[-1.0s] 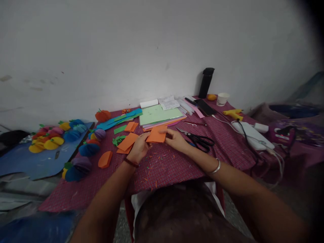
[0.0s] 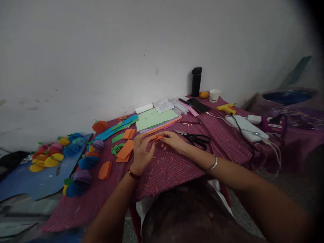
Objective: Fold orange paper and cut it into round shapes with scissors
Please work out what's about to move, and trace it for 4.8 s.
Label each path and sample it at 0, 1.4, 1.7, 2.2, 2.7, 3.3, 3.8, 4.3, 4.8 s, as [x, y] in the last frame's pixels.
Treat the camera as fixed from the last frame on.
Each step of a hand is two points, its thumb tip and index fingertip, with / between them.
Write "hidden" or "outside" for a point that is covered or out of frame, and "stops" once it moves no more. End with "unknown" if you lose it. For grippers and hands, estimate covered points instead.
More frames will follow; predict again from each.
orange paper square stack: [156, 138] [157, 139] [159, 140] [159, 137] [159, 138] [158, 136] [162, 130] [154, 140] [150, 158]
left hand: [153, 143]/[153, 137] [152, 147]/[158, 139] [159, 147]/[156, 136] [160, 151]/[162, 142] [158, 147]/[158, 138] [152, 148]/[157, 148] [147, 139]/[148, 134] [157, 142]/[150, 133] [150, 140]/[149, 139]
right hand: [159, 140]/[158, 138] [161, 144]/[156, 137] [162, 138]/[159, 135] [163, 134]/[163, 134] [163, 131]/[160, 135] [163, 132]/[164, 130] [165, 130]/[164, 128] [155, 136]/[154, 134] [153, 139]/[152, 134]

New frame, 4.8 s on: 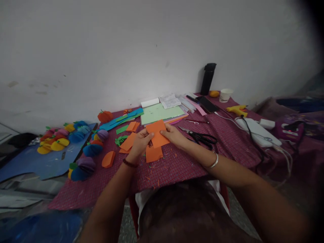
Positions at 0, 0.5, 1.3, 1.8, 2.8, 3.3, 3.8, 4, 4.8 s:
left hand: [156, 134]/[155, 133] [153, 137]/[153, 135] [154, 133]/[152, 133] [153, 130]/[156, 134] [156, 135]/[152, 139] [157, 137]/[151, 140] [156, 135]/[151, 132] [155, 134]/[150, 130] [163, 138]/[159, 144]
right hand: [159, 133]/[158, 129] [163, 134]/[163, 134] [165, 136]/[161, 138] [168, 130]/[163, 130] [167, 132]/[162, 132] [166, 133]/[162, 132] [168, 133]/[165, 134] [169, 133]/[165, 134] [160, 136]/[165, 135]

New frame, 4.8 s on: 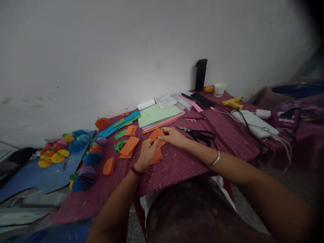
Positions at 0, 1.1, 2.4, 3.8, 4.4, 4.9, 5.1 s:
folded orange paper: [157, 137] [157, 146] [159, 136] [159, 133] [154, 134] [157, 136] [154, 136]
left hand: [161, 139]/[157, 146] [153, 135]/[150, 142] [156, 136]/[159, 137] [151, 134]/[154, 130] [159, 139]/[155, 130] [162, 141]/[157, 131] [151, 135]/[152, 133]
right hand: [157, 138]/[162, 136] [158, 141]/[166, 144] [158, 140]/[161, 140] [162, 128]/[160, 128] [158, 137]/[162, 135] [161, 134]/[162, 136] [161, 136]/[163, 137]

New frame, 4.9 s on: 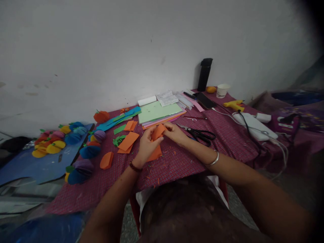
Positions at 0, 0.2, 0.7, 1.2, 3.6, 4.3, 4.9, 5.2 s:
folded orange paper: [158, 132] [155, 133] [142, 130] [159, 132] hidden [132, 125] stops
left hand: [162, 138]/[157, 128] [151, 131]/[152, 130] [139, 130]/[137, 127] [153, 137]/[155, 134] unknown
right hand: [162, 131]/[162, 133] [161, 133]/[163, 134] [163, 129]/[165, 129] [162, 125]/[161, 131] [159, 136]/[158, 137] [160, 135]/[159, 137] [162, 139]/[161, 141] [162, 140]/[161, 142]

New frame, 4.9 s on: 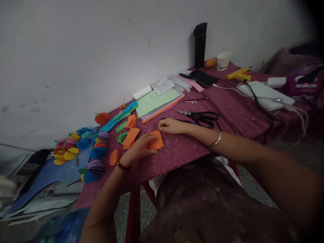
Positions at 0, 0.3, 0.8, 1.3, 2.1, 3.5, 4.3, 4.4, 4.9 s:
folded orange paper: hidden hidden hidden [153, 137] [156, 128] [155, 126] [156, 126] [157, 127] [156, 134]
left hand: [156, 152]/[158, 139] [155, 151]/[156, 139] [154, 149]/[157, 142] [146, 137]/[149, 136] [152, 127]/[149, 131] [152, 129]/[149, 133] [152, 129]/[145, 125] [153, 129]/[149, 123] [156, 130]/[152, 139]
right hand: [162, 129]/[161, 132] [162, 130]/[161, 133] [161, 134]/[159, 136] [163, 132]/[156, 129] [156, 127]/[154, 129] [158, 119]/[161, 119] [159, 117]/[164, 118] [159, 118]/[164, 119] [154, 130]/[158, 128]

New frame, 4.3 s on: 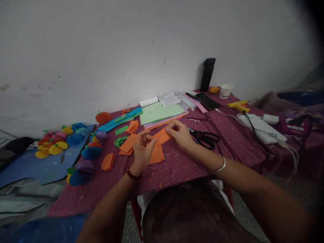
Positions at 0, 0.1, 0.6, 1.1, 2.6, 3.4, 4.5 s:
orange paper square stack: [157, 155] [157, 155] [157, 155] [157, 155] [157, 155] [161, 146] [161, 139]
folded orange paper: [161, 137] [162, 138] [160, 145] [159, 142] hidden [133, 127] [133, 127]
left hand: [157, 139]/[151, 133] [158, 140]/[154, 133] [161, 140]/[155, 149] [165, 147]/[162, 147] unknown
right hand: [166, 129]/[170, 131] [166, 130]/[170, 131] [159, 140]/[162, 139] [160, 140]/[165, 141] [169, 121]/[172, 127] [164, 136]/[164, 139] [163, 131]/[163, 129]

